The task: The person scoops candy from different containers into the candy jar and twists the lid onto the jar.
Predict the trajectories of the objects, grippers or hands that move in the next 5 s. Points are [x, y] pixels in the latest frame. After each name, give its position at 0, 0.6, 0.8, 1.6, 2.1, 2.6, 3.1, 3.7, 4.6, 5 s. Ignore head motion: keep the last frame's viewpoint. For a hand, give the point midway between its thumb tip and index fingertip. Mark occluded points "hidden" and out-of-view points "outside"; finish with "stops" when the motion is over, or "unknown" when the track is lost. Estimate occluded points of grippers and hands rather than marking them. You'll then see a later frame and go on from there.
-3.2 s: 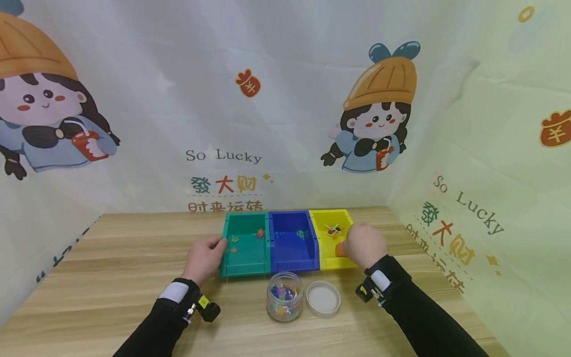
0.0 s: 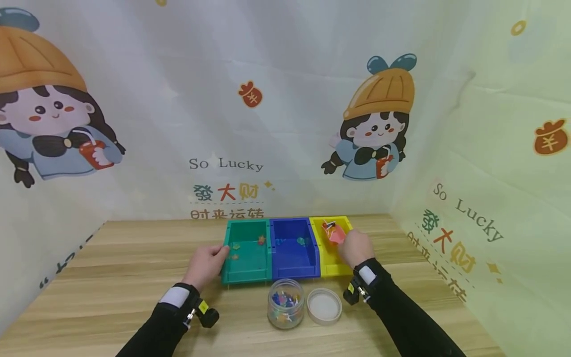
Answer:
pink plastic scoop: [337, 235] [336, 230] [338, 227] [343, 223] [343, 216] [339, 215] [332, 225] [322, 248] [316, 269] [316, 269]
bunch of small lollipop candies: [330, 227] [331, 228] [335, 226] [338, 220] [339, 213] [333, 212] [325, 223] [314, 248] [291, 293] [287, 298]
left hand: [227, 242] [227, 243] [227, 242] [228, 234] [246, 243] [271, 272] [279, 288] stops
right hand: [334, 243] [333, 239] [335, 236] [342, 229] [345, 220] [344, 218] [337, 226] [328, 244] [318, 262] [318, 261]

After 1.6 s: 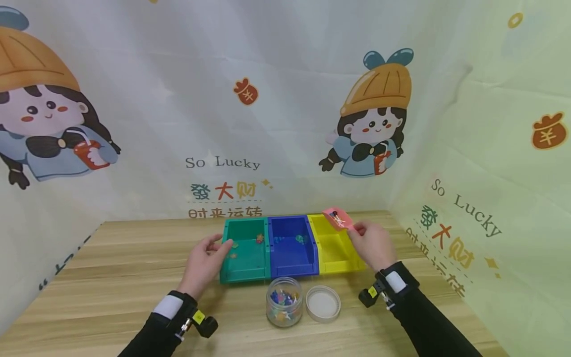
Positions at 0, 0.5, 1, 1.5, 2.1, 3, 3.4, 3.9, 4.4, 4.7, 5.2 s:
pink plastic scoop: [341, 220] [341, 214] [337, 212] [329, 223] [319, 247] [313, 267] [314, 267] [317, 260] [332, 240] [344, 233] [346, 246]
bunch of small lollipop candies: [336, 217] [337, 211] [331, 209] [323, 221] [313, 246] [289, 292] [286, 296] stops
left hand: [225, 233] [243, 242] [269, 270] [278, 287] stops
right hand: [340, 226] [343, 218] [342, 216] [335, 224] [326, 242] [316, 260] [316, 260] [318, 253] [334, 235] [345, 230] [345, 241]

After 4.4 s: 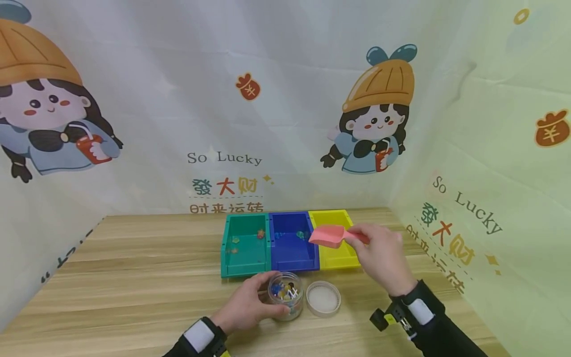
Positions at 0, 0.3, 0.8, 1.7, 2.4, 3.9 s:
pink plastic scoop: [333, 236] [345, 230] [347, 242] [345, 250] [337, 251] [347, 251]
round white jar lid: [323, 298] [323, 298] [323, 298] [323, 298] [323, 298] [323, 286]
right hand: [335, 231] [346, 227] [346, 237] [345, 251] [323, 257] [309, 276]

